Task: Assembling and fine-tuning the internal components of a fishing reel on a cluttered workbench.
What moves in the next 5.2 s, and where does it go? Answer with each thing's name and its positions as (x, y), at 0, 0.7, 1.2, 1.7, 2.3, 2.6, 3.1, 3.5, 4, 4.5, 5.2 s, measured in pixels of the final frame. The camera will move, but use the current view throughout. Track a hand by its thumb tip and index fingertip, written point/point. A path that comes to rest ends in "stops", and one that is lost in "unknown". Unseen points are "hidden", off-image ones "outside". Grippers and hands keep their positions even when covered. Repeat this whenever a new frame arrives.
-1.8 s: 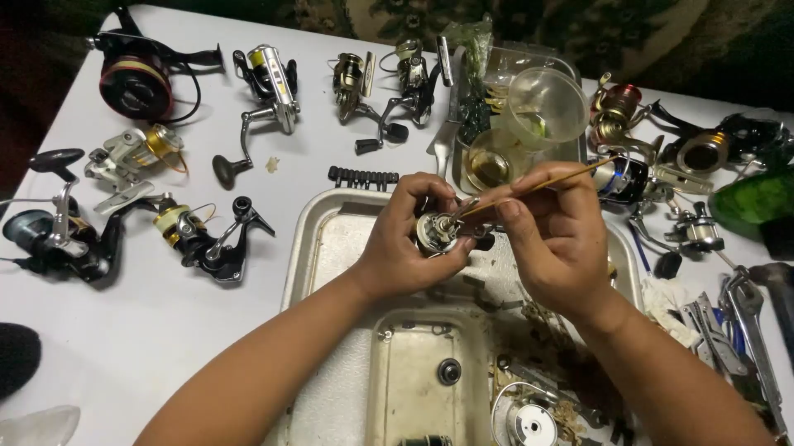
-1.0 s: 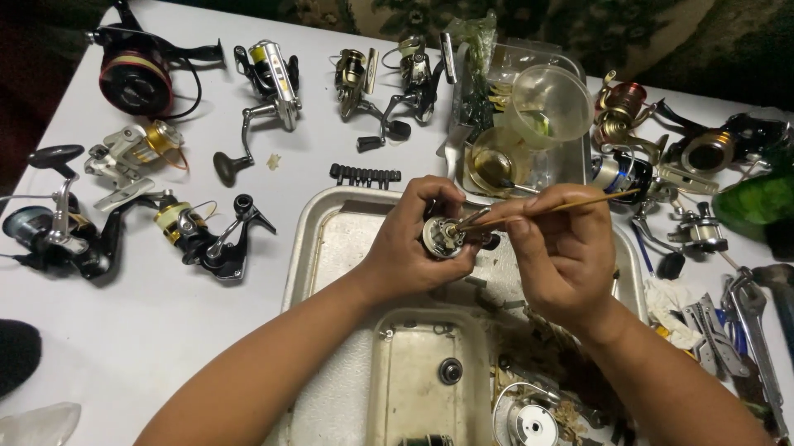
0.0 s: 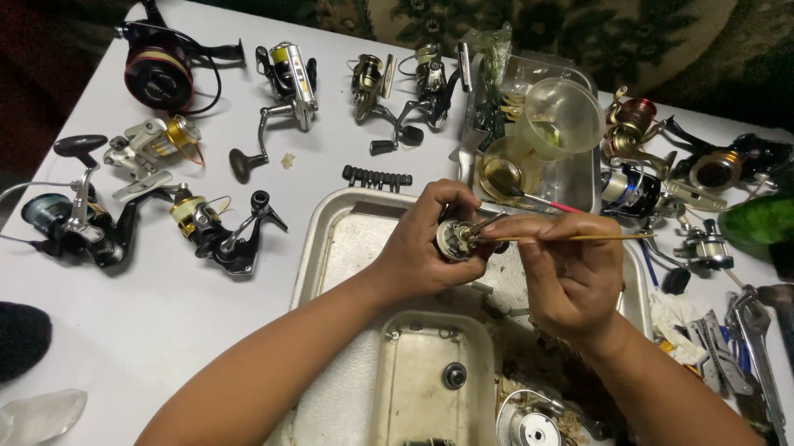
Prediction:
partly disassembled silver fishing reel body: (455, 238) (463, 242) (463, 244) (463, 244) (465, 245) (464, 247) (464, 247) (465, 250) (466, 253) stops
thin wooden stick: (562, 238) (570, 239) (569, 242) (573, 245) (573, 248) (579, 249) (586, 246) (587, 251) (592, 256) (590, 254) (590, 260)
round cream and brass clutch assembly: (463, 234) (470, 240) (471, 242) (472, 243) (474, 245) (473, 247) (471, 246) (473, 249) (472, 252) stops
left hand: (478, 263)/(473, 205) (472, 256)/(480, 221) (467, 256)/(482, 226) (461, 253)/(481, 229) (463, 256)/(482, 231) (469, 263)/(482, 231) (465, 260)/(482, 232) (466, 264)/(482, 237) (466, 269)/(485, 239) stops
right hand: (529, 240)/(549, 236) (534, 243)/(554, 239) (536, 245)/(555, 242) (537, 249)/(553, 244) (536, 252)/(557, 249) (538, 252)/(562, 245) (554, 247)/(579, 243) (552, 252)/(579, 248) (555, 255)/(578, 250) (554, 254)/(572, 247) (553, 258)/(571, 254)

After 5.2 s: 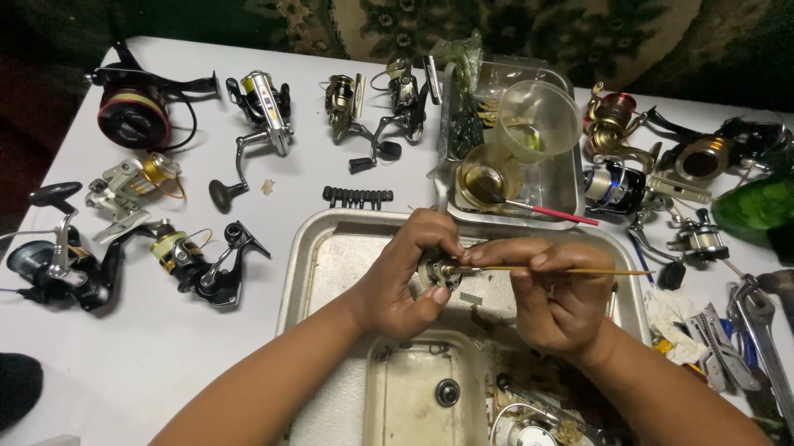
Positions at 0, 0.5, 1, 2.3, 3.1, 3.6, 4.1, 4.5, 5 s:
partly disassembled silver fishing reel body: (442, 270) (441, 272) (440, 273) (439, 274) (440, 274) (440, 274) (429, 256) (392, 216) (355, 201)
thin wooden stick: (558, 270) (558, 274) (558, 274) (558, 275) (557, 276) (557, 276) (575, 256) (585, 214) (556, 197)
round cream and brass clutch assembly: (448, 270) (447, 272) (446, 272) (445, 274) (446, 274) (446, 274) (428, 255) (389, 212) (351, 198)
left hand: (441, 289)/(455, 256) (439, 291)/(456, 260) (437, 290)/(456, 260) (437, 292)/(457, 261) (435, 287)/(459, 260) (436, 291)/(458, 263) (421, 265)/(442, 240) (384, 228)/(403, 198) (348, 210)/(361, 186)
right hand: (521, 269)/(538, 265) (521, 276)/(538, 268) (520, 278)/(540, 269) (522, 278)/(541, 270) (520, 279)/(540, 270) (520, 278)/(537, 270) (536, 256)/(558, 249) (545, 214)/(566, 210) (522, 202)/(540, 195)

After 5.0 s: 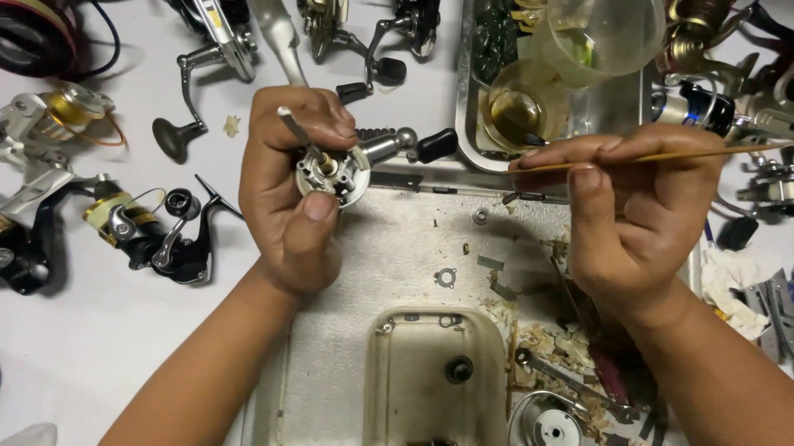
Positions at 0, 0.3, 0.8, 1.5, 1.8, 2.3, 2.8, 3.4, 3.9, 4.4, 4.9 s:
partly disassembled silver fishing reel body: (333, 172) (320, 169) (326, 178) (329, 175) (329, 175) (333, 177) (329, 176) (328, 181) (329, 184) (370, 207) (470, 227)
thin wooden stick: (648, 159) (532, 166) (503, 192) (514, 245) (504, 268) (486, 311) (517, 225) (556, 246) (516, 259) (531, 259) (521, 297)
translucent rectangular plastic parts tub: (435, 383) (435, 383) (435, 383) (435, 383) (434, 379) (406, 383) (394, 398) stops
small black screwdriver bit: (444, 190) (444, 190) (439, 191) (433, 222) (433, 222) (433, 222) (433, 222) (433, 222) (433, 222) (433, 222) hidden
round cream and brass clutch assembly: (326, 167) (314, 167) (321, 176) (321, 175) (323, 173) (323, 174) (316, 173) (315, 175) (325, 180) (373, 201) (478, 222)
left hand: (319, 191)/(342, 144) (307, 187)/(327, 150) (317, 194)/(334, 158) (315, 192)/(328, 159) (316, 194)/(331, 158) (319, 195)/(324, 154) (319, 195)/(316, 153) (313, 199)/(327, 157) (325, 199)/(344, 164) (369, 224)/(394, 179) (471, 249)/(489, 186)
right hand: (586, 162)/(622, 154) (492, 189)/(493, 175) (473, 206)/(463, 188) (491, 265)/(481, 249) (504, 339)/(494, 341) (466, 313)/(444, 301) (516, 256)/(513, 234) (555, 275)/(548, 247) (527, 299)/(510, 265) (538, 297)/(519, 262) (552, 255)/(540, 212)

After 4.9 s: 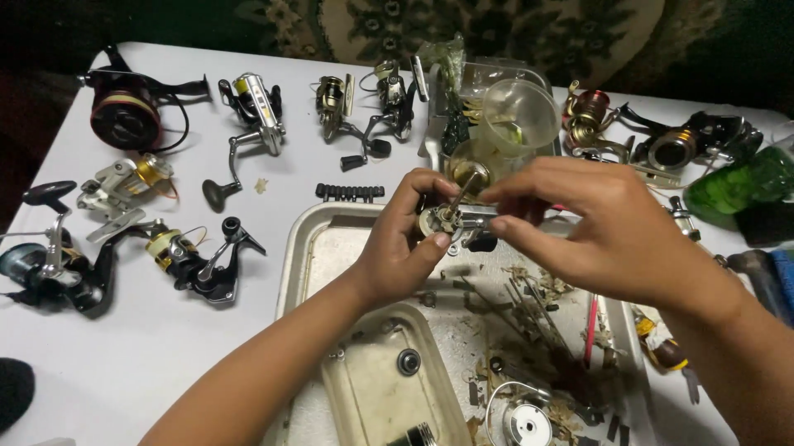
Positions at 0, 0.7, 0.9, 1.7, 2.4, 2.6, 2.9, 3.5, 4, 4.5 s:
partly disassembled silver fishing reel body: (443, 221) (421, 226) (420, 222) (417, 216) (409, 209) (402, 207) (395, 199) stops
round cream and brass clutch assembly: (448, 217) (430, 220) (431, 217) (440, 202) (437, 183) (431, 177) (422, 164) (423, 159) (418, 159) (432, 158)
left hand: (444, 231)/(453, 196) (431, 240)/(432, 184) (430, 236)/(430, 181) (425, 229)/(428, 172) (418, 223)/(415, 166) (413, 219)/(406, 163) (406, 213)/(396, 153) (403, 211)/(393, 153) (402, 210)/(389, 149) (404, 208)/(391, 147)
right hand: (492, 229)/(484, 208) (438, 227)/(432, 213) (434, 223)/(434, 207) (444, 197)/(446, 184) (438, 171)/(443, 167) (439, 168)/(437, 157) (433, 154)/(430, 146) (422, 138)/(435, 148) (423, 142)/(427, 157) (447, 138)/(428, 148)

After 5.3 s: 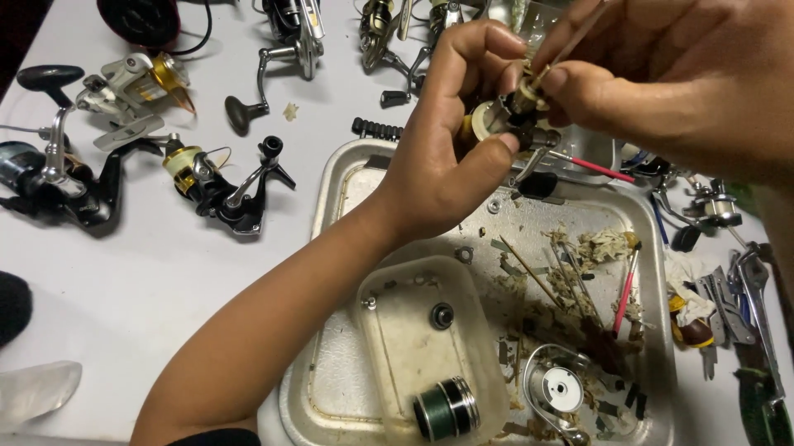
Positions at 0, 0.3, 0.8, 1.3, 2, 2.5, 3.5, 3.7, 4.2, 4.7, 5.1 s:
round cream and brass clutch assembly: (531, 93) (528, 95) (523, 105) (521, 109) (521, 110) (516, 111) stops
left hand: (505, 145)/(515, 58) (507, 143)/(516, 56) (503, 142)/(516, 56) (506, 141)/(517, 56) (507, 140)/(517, 57) (503, 141)/(520, 65) (506, 132)/(514, 64) (507, 131)/(514, 65) (511, 125)/(513, 67) (496, 138)/(512, 70) (493, 134)/(514, 70)
right hand: (544, 73)/(535, 68) (537, 78)/(525, 79) (528, 91)/(523, 86) (524, 94)/(516, 83) (524, 97)/(520, 85) (530, 88)/(535, 93) (524, 106)/(526, 104) stops

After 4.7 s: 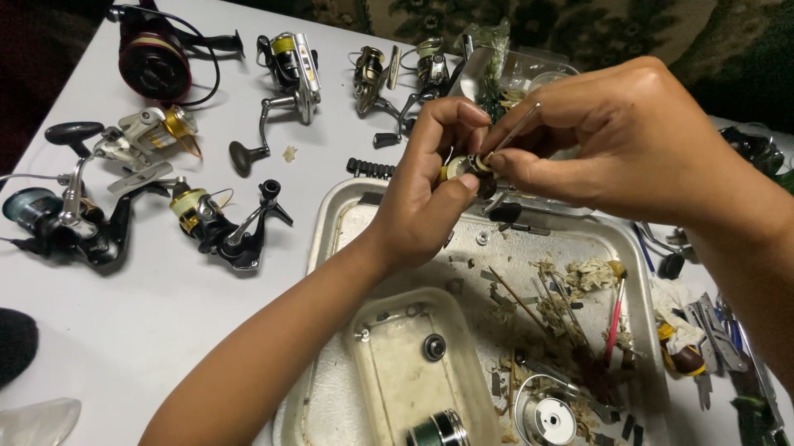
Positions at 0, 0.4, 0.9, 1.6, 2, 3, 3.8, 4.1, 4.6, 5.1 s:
partly disassembled silver fishing reel body: (465, 172) (466, 171) (466, 170) (468, 169) (472, 169) (479, 182) (471, 201) (478, 207) stops
round cream and brass clutch assembly: (483, 162) (483, 162) (486, 159) (489, 156) (499, 146) (540, 111) (559, 123) (524, 145) (515, 144) (515, 152)
left hand: (470, 184)/(481, 127) (467, 181)/(482, 127) (468, 180)/(481, 125) (471, 176)/(483, 123) (472, 173)/(485, 125) (473, 165)/(488, 136) (484, 151)/(508, 151) (499, 167)/(514, 152) (497, 165)/(518, 164) (498, 165)/(516, 164)
right hand: (488, 159)/(490, 158) (489, 157)/(490, 157) (492, 157)/(493, 152) (495, 152)/(497, 151) (510, 139)/(508, 140) (548, 81)/(553, 80) (583, 105)/(581, 98) (537, 134)/(532, 118) (528, 138)/(519, 122) (520, 147)/(515, 136)

